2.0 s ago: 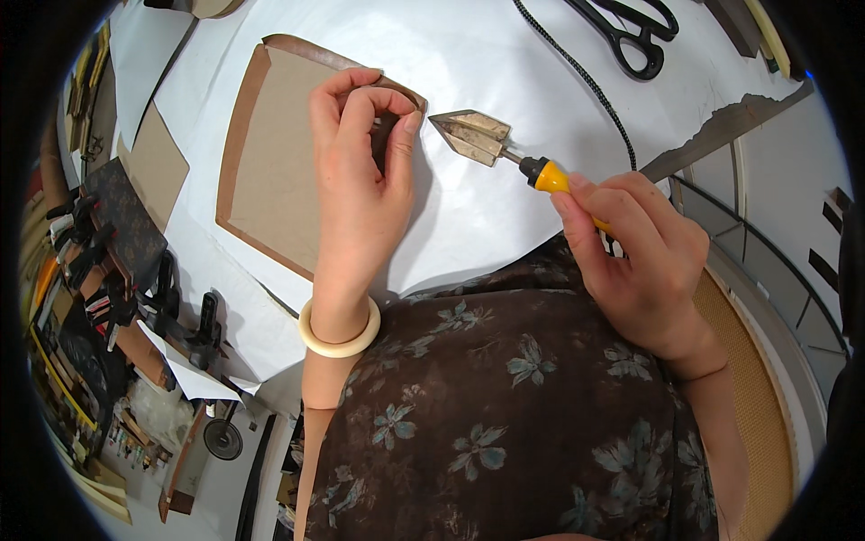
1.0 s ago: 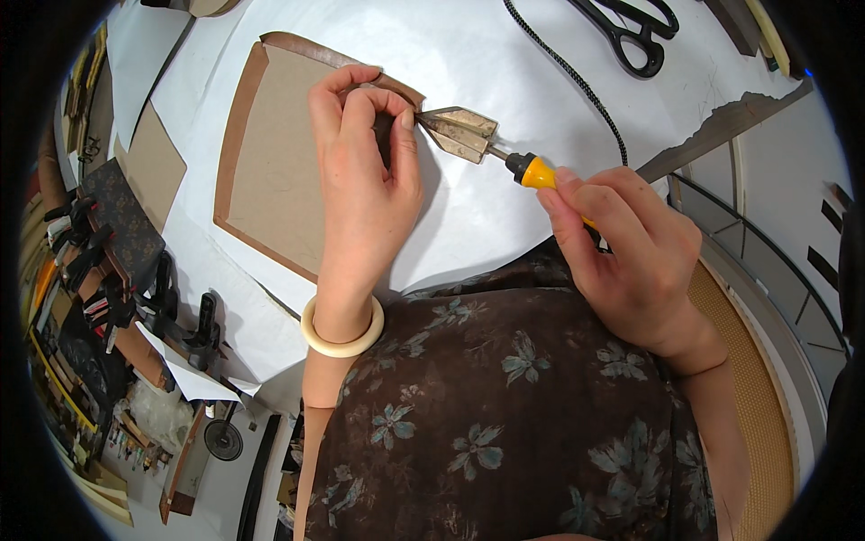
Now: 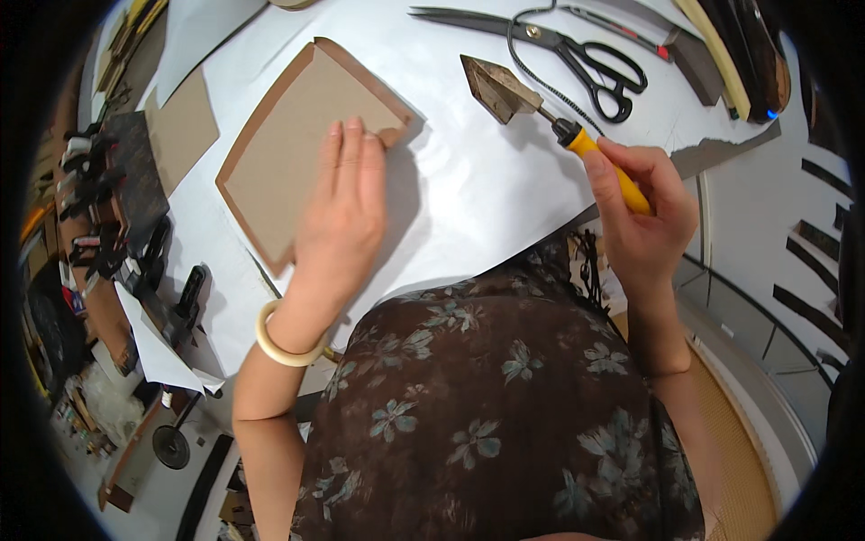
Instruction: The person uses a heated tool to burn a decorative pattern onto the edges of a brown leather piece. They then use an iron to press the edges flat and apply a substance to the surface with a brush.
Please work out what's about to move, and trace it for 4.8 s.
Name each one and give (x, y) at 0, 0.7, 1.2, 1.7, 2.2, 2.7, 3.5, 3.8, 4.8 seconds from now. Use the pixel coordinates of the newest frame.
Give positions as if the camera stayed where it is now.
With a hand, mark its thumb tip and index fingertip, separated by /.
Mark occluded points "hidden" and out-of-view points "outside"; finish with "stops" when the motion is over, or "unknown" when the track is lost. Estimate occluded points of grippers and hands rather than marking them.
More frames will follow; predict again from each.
brown leather panel with cardboard backing: (305, 146) (202, 294) (183, 291) (183, 282) (178, 316) (179, 308) (177, 289) (221, 324) (231, 343)
mini iron with yellow handle: (564, 130) (478, 66) (434, 126) (419, 152) (465, 108) (440, 162) (422, 151) (433, 66) (455, 130)
left hand: (361, 169)/(364, 136) (234, 213)/(166, 227) (251, 271)/(160, 271) (255, 274)/(167, 280) (251, 300)/(165, 292) (255, 289)/(173, 292) (253, 280)/(171, 271) (217, 266)/(174, 265) (204, 273)/(174, 274)
right hand: (585, 157)/(594, 146) (568, 50)/(549, 50) (490, 93)/(516, 107) (471, 117)/(512, 128) (554, 95)/(548, 88) (494, 151)/(513, 140) (475, 134)/(515, 136) (511, 45)/(529, 59) (473, 111)/(504, 126)

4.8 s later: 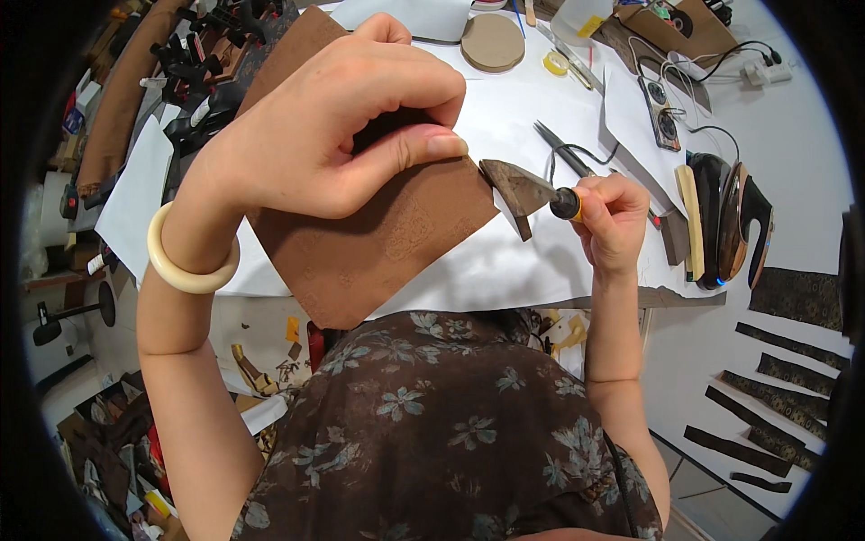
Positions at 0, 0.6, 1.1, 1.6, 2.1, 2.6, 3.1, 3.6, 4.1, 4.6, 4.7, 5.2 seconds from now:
brown leather panel with cardboard backing: (368, 216) (371, 205) (408, 194) (421, 178) (425, 171) (428, 170) (431, 172) (417, 178) (430, 130) (447, 211) (444, 213) (434, 206)
mini iron with yellow handle: (558, 200) (556, 203) (627, 245) (559, 288) (541, 288) (535, 279) (524, 287) (568, 270) (591, 239) (604, 202) (602, 200) (615, 197)
left hand: (435, 152)/(404, 131) (440, 157)/(403, 136) (457, 246)/(448, 239) (468, 235)/(458, 227) (471, 231)/(459, 229) (473, 230)/(461, 228) (470, 227)/(461, 228) (453, 237)/(456, 207) (420, 111)/(433, 101) (490, 145)/(476, 137) (495, 150)/(480, 141) (491, 153)/(463, 139)
right hand: (576, 195)/(581, 211) (577, 198)/(577, 209) (639, 263)/(647, 254) (569, 307)/(582, 294) (552, 308)/(565, 288) (545, 303)/(557, 281) (536, 314)/(545, 296) (570, 289)/(583, 278) (594, 260)/(604, 245) (622, 223)/(625, 206) (617, 224)/(618, 207) (640, 214)/(624, 202)

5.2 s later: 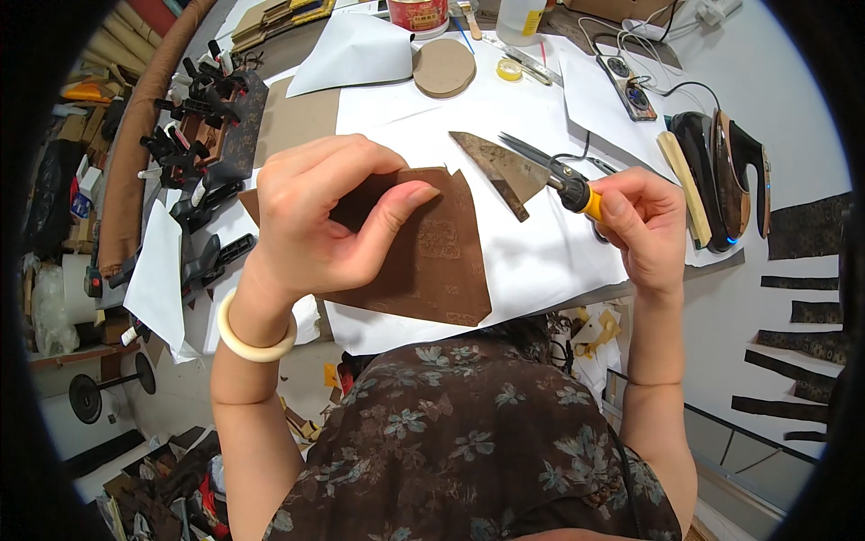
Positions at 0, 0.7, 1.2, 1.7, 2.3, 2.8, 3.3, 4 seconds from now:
brown leather panel with cardboard backing: (395, 243) (384, 214) (395, 226) (396, 222) (397, 222) (396, 222) (398, 228) (403, 233)
mini iron with yellow handle: (568, 189) (621, 199) (547, 316) (529, 312) (525, 316) (523, 318) (522, 321) (530, 319)
left hand: (423, 187)/(394, 182) (446, 257)/(435, 252) (453, 277)/(443, 263) (457, 275)/(445, 264) (458, 274)/(446, 265) (454, 271)/(446, 264) (459, 271)/(455, 266) (463, 278)/(459, 273)
right hand: (597, 199)/(580, 192) (635, 214)/(629, 199) (563, 331)/(568, 311) (542, 332)/(545, 309) (542, 337)/(543, 315) (538, 341)/(539, 320) (536, 342)/(540, 319) (544, 338)/(549, 318)

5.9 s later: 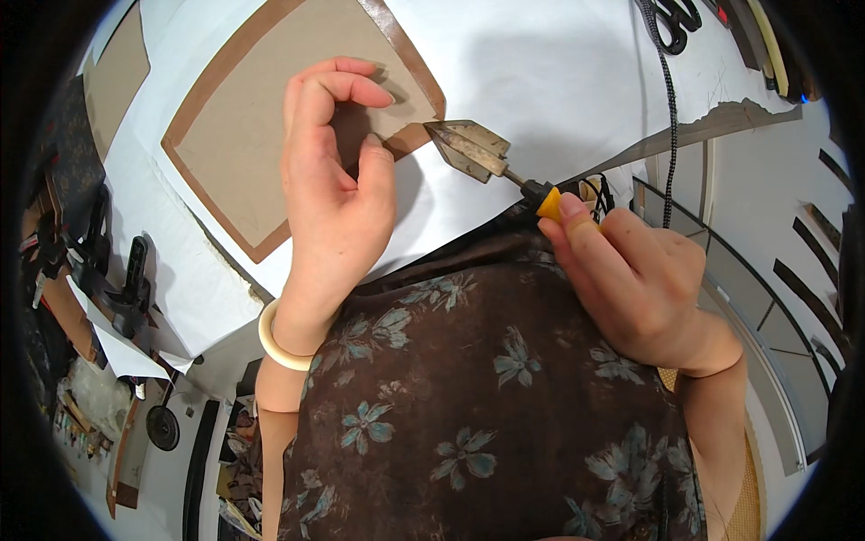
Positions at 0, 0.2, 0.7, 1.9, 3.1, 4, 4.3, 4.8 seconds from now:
brown leather panel with cardboard backing: (284, 115) (287, 112) (185, 110) (168, 340) (118, 325) (100, 275) (99, 269) (106, 285)
mini iron with yellow handle: (535, 193) (541, 183) outside hidden hidden outside outside outside
left hand: (368, 141)/(379, 102) (372, 160)/(359, 99) (211, 161)/(207, 110) (150, 254)/(74, 279) (107, 257)/(43, 302) unknown
right hand: (557, 230)/(571, 215) (569, 215)/(585, 183) (734, 57)/(629, 15) unknown

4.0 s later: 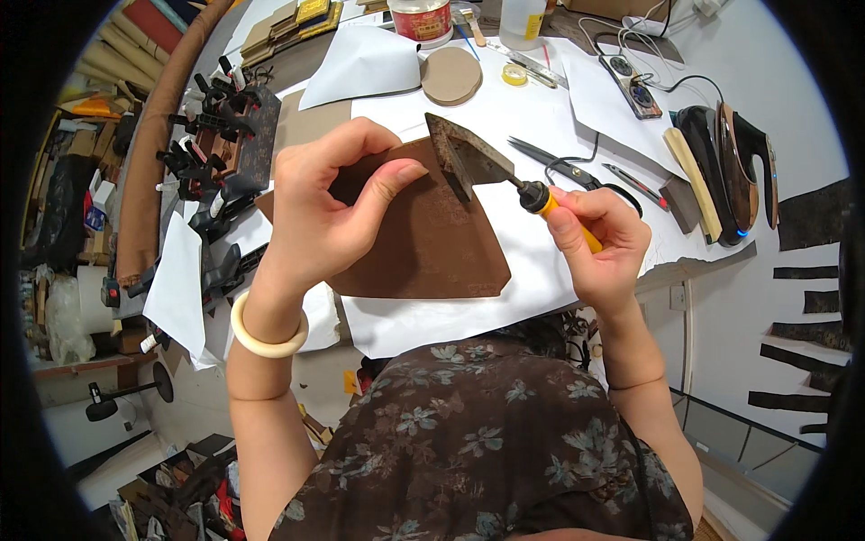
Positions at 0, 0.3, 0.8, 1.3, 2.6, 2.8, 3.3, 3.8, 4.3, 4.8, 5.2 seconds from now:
brown leather panel with cardboard backing: (385, 223) (381, 222) (384, 228) (382, 230) (361, 226) (358, 225) (352, 237) (347, 241) (354, 226) (400, 228) (400, 224)
mini iron with yellow handle: (530, 193) (520, 198) (523, 195) (549, 175) (560, 154) (563, 143) (565, 134) (537, 125) (535, 111) (527, 195) (516, 165)
left hand: (412, 165)/(393, 163) (412, 166)/(391, 165) (416, 169)/(393, 168) (421, 175)/(395, 172) (410, 200)/(382, 179) (406, 199)/(375, 176) (402, 190)/(375, 177) (407, 192)/(381, 176) (400, 172)/(372, 167) (391, 156)/(379, 171) (404, 149)/(389, 158)
right hand: (541, 214)/(546, 204) (546, 216)/(541, 219) (549, 209)/(542, 212) (580, 184)/(573, 198) (598, 144)/(603, 155) (598, 136)/(605, 146) (592, 123)/(598, 136) (558, 104)/(568, 124) (553, 101)/(562, 120) (545, 212)/(552, 204) (535, 185)/(523, 191)

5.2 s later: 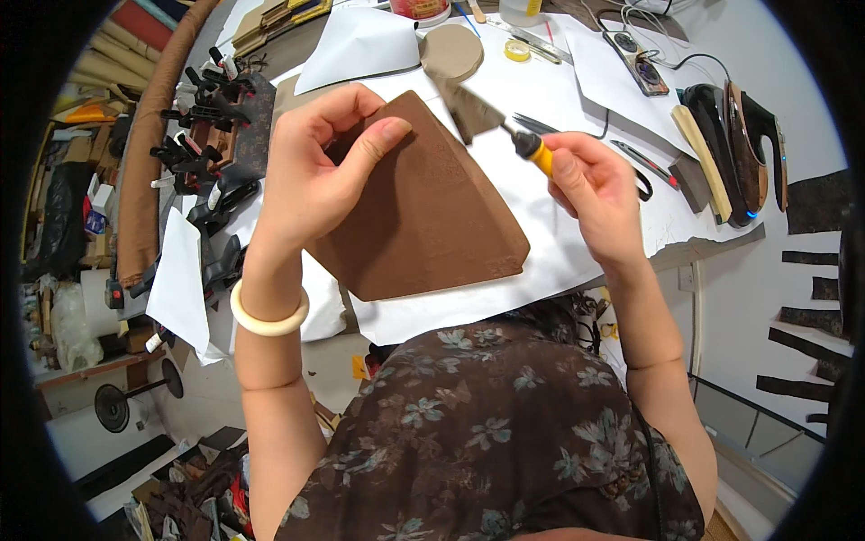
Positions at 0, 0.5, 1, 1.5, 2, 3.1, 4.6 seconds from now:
brown leather panel with cardboard backing: (403, 206) (386, 145) (334, 128) (334, 123) (320, 119) (314, 113) (331, 101)
mini iron with yellow handle: (523, 141) (528, 81) (549, 140) (529, 183) (551, 182) (527, 225) (524, 208)
left hand: (404, 126)/(388, 137) (470, 309)/(483, 262) (380, 180)/(347, 137) (401, 191)/(355, 135) (367, 181)/(337, 135) (360, 147)/(330, 102) (385, 170)/(345, 119)
right hand: (544, 161)/(531, 168) (459, 135)/(499, 115) (568, 156)/(542, 153) (545, 204)/(557, 218) (561, 201)/(570, 215) (535, 238)/(545, 251) (531, 229)/(544, 229)

